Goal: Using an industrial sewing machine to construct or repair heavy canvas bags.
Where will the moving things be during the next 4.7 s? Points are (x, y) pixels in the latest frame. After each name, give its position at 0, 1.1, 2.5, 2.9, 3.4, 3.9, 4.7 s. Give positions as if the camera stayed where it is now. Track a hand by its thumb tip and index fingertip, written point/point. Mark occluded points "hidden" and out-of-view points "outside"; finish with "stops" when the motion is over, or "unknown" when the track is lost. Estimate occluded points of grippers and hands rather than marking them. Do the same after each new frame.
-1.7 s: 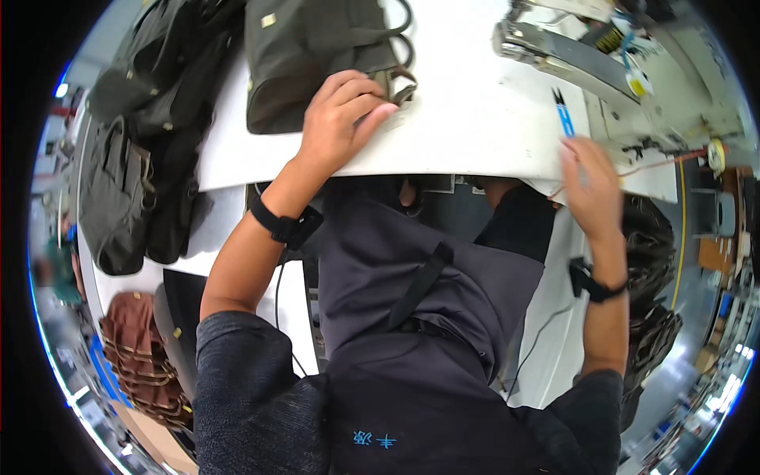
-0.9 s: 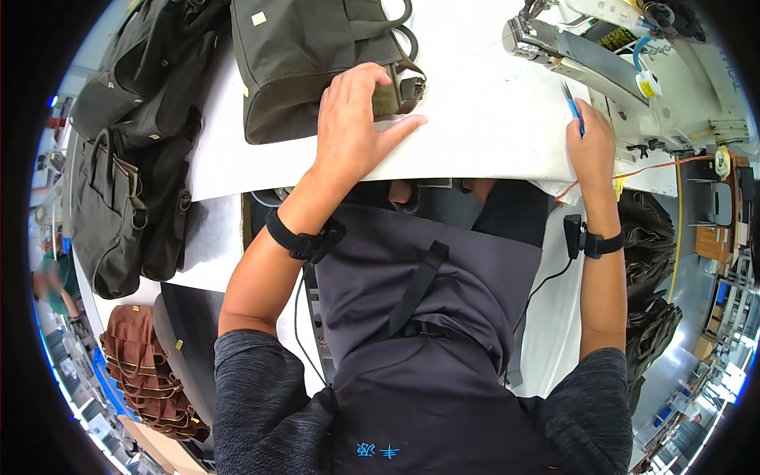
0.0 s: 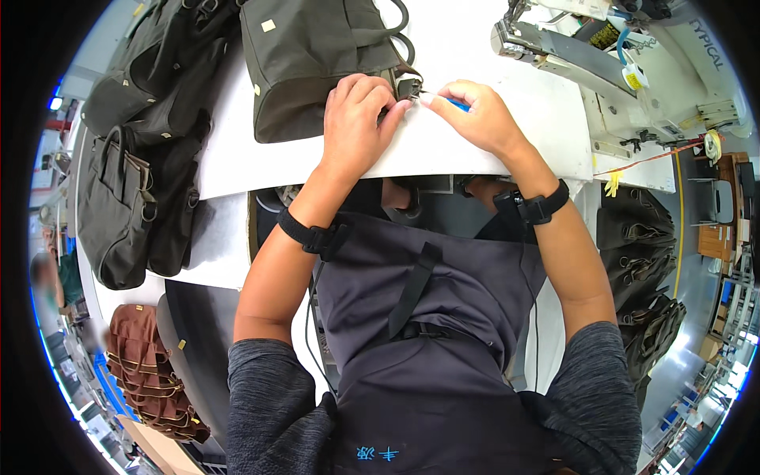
olive canvas handbag: (318, 65) (324, 59) (274, 46) (273, 47) (277, 41) (295, 37) (331, 29)
blue thread snips: (451, 102) (543, 114) (548, 117) (549, 116) (549, 117) (546, 117) (554, 111)
left hand: (404, 106)/(388, 106) (401, 90)/(398, 78) (185, 56)/(193, 45) (162, 66)/(177, 55) (171, 71)/(176, 45) (216, 139)/(209, 45) (313, 42)/(307, 15)
right hand: (425, 100)/(436, 106) (538, 109)/(541, 112) (544, 113)/(548, 114) (546, 112)/(550, 112) (545, 113)/(549, 114) (543, 113)/(546, 116) (550, 106)/(551, 107)

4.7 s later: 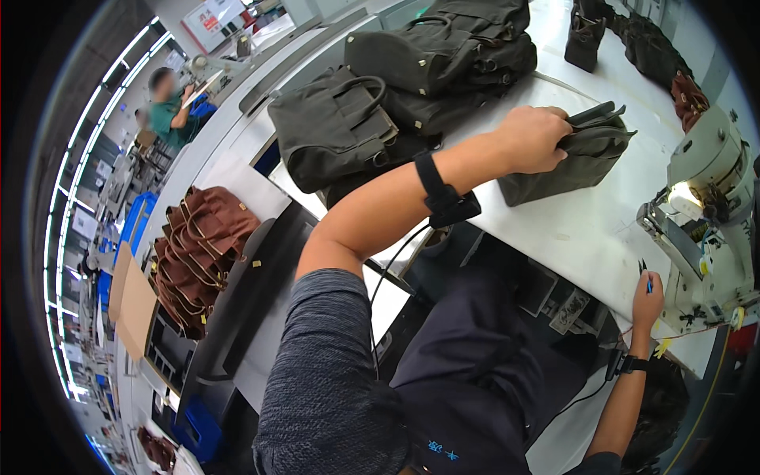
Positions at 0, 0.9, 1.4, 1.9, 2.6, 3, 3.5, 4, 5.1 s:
olive canvas handbag: (570, 157) (560, 148) (577, 123) (618, 76) (621, 60) (621, 60) (621, 60) (621, 60) hidden
olive canvas handbag: (416, 57) (416, 57) (416, 57) (416, 57) (416, 57) (416, 57) (408, 52) (409, 4) (574, 179)
left hand: (561, 158)/(562, 137) (513, 154)/(510, 123) (552, 121)/(538, 123) (617, 64)/(607, 61) (603, 145)/(586, 121) (569, 164)/(556, 140) (459, 70)/(440, 61) outside (508, 106)/(518, 90)
right hand: (646, 274)/(646, 275) (640, 278)/(642, 280) (638, 281)/(642, 282) (628, 302)/(633, 294) (639, 285)/(639, 286) (641, 274)/(642, 277) (639, 274)/(641, 277) (638, 276)/(639, 278) (582, 256)/(577, 238)

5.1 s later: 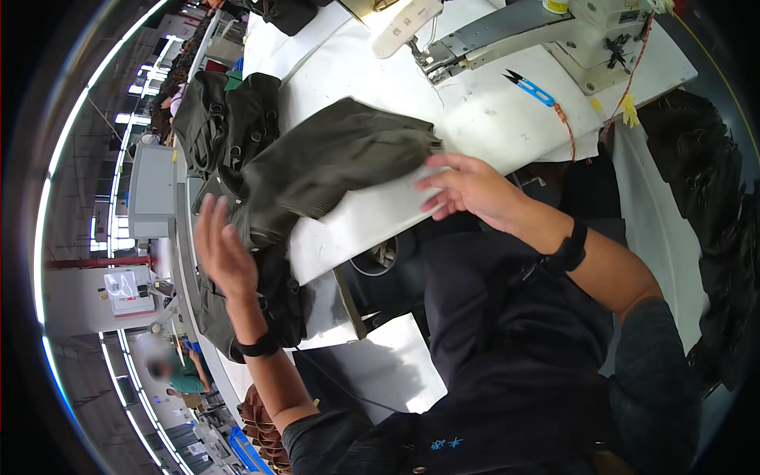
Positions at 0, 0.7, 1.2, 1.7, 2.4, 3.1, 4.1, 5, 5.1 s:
olive canvas handbag: (332, 160) (362, 174) (383, 164) (381, 202) (367, 181) (354, 190) (375, 174) (410, 199) (414, 198)
left hand: (228, 222)/(222, 196) (416, 238)/(413, 179) (378, 212)/(374, 192) (353, 200)/(330, 167) (287, 179)/(292, 180) (284, 175)/(291, 166) (274, 178)/(285, 188) (430, 119)/(432, 89) (430, 110)/(422, 89)
right hand: (431, 182)/(418, 166) (490, 217)/(473, 213) (542, 410)/(538, 384) (416, 179)/(404, 167) (413, 90)/(407, 86) (448, 47)/(442, 47) (446, 59)/(442, 60) (451, 92)/(438, 95) (457, 100)/(445, 98)

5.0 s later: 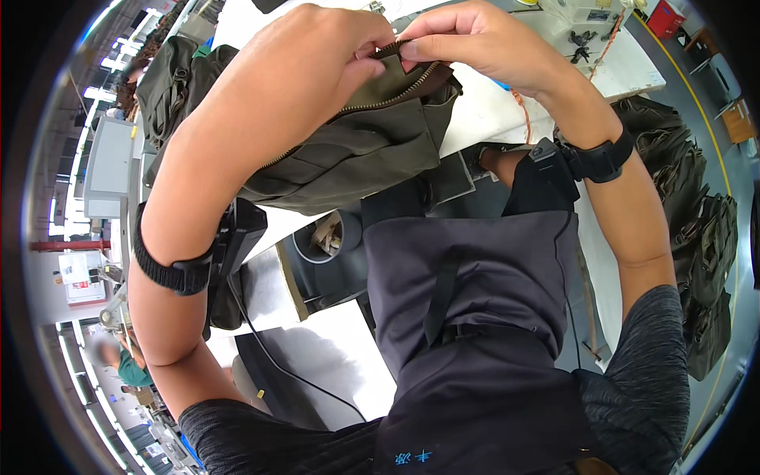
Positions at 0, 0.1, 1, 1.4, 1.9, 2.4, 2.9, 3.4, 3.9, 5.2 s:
olive canvas handbag: (356, 137) (358, 138) (350, 142) (355, 158) (305, 159) (278, 130) (294, 129) (286, 97) (309, 54) (309, 51)
left hand: (385, 68)/(392, 42) (386, 63)/(382, 46) (387, 64)/(385, 47) (385, 62)/(381, 64) (230, 97)/(241, 95) (300, 208)/(295, 205) (280, 146)/(313, 117) (263, 94)/(285, 75) (306, 14)/(325, 3) (310, 49)/(343, 29)
right hand: (410, 51)/(397, 57) (415, 58)/(403, 60) (430, 62)/(438, 63) (433, 71)/(440, 65) (368, 60)/(386, 54) (318, 104)/(323, 95) (375, 128)/(355, 93) (453, 37)/(441, 19) (413, 8)/(408, 6) (397, 21)/(395, 17)

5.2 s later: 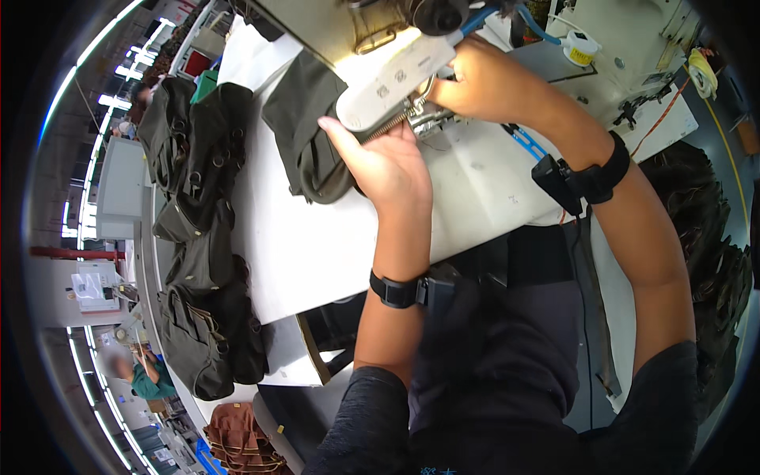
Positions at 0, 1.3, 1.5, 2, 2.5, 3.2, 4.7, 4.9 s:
olive canvas handbag: (315, 125) (320, 140) (320, 147) (314, 144) (314, 138) (324, 122) stops
left hand: (315, 124)/(354, 87) (368, 94)/(389, 75) (367, 93)/(385, 77) (371, 95)/(386, 84) (377, 98)/(391, 93) (395, 100)/(412, 86) (398, 104)/(406, 80) (390, 98)/(406, 80)
right hand: (421, 85)/(418, 76) (422, 80)/(430, 77) (414, 84)/(429, 79) (421, 89)/(430, 75) (424, 88)/(436, 81) (481, 67)/(490, 55) (439, 83)/(444, 81) (426, 79)/(435, 72)

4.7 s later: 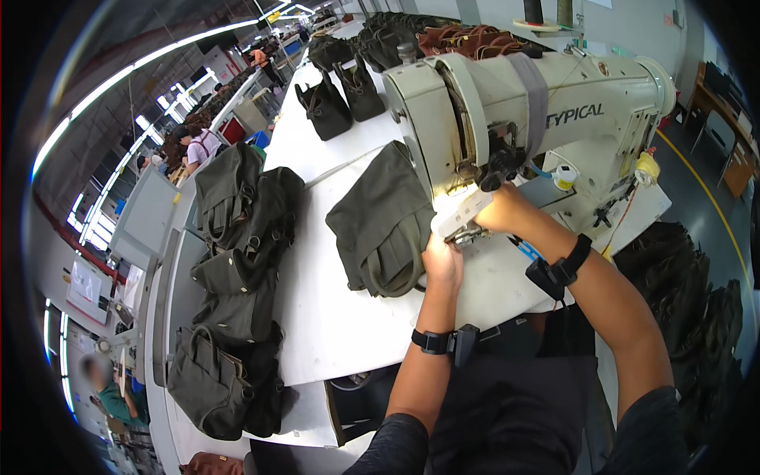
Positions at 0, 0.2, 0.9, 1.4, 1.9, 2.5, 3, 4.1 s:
olive canvas handbag: (382, 220) (379, 221) (388, 231) (393, 234) (400, 242) (393, 237) (398, 241) (402, 245)
left hand: (437, 220)/(443, 202) (431, 215)/(443, 202) (431, 228)/(438, 232) (444, 238)/(455, 245) (447, 238)/(456, 238) (423, 223)/(433, 210) (444, 235)/(454, 236) (441, 243)/(449, 237)
right hand: (466, 206)/(470, 204) (458, 202)/(464, 197) (456, 190)/(467, 194) (465, 197)/(479, 196) (464, 197)/(478, 194) (473, 205)/(479, 199) (478, 219)/(470, 214) (469, 214)/(467, 216)

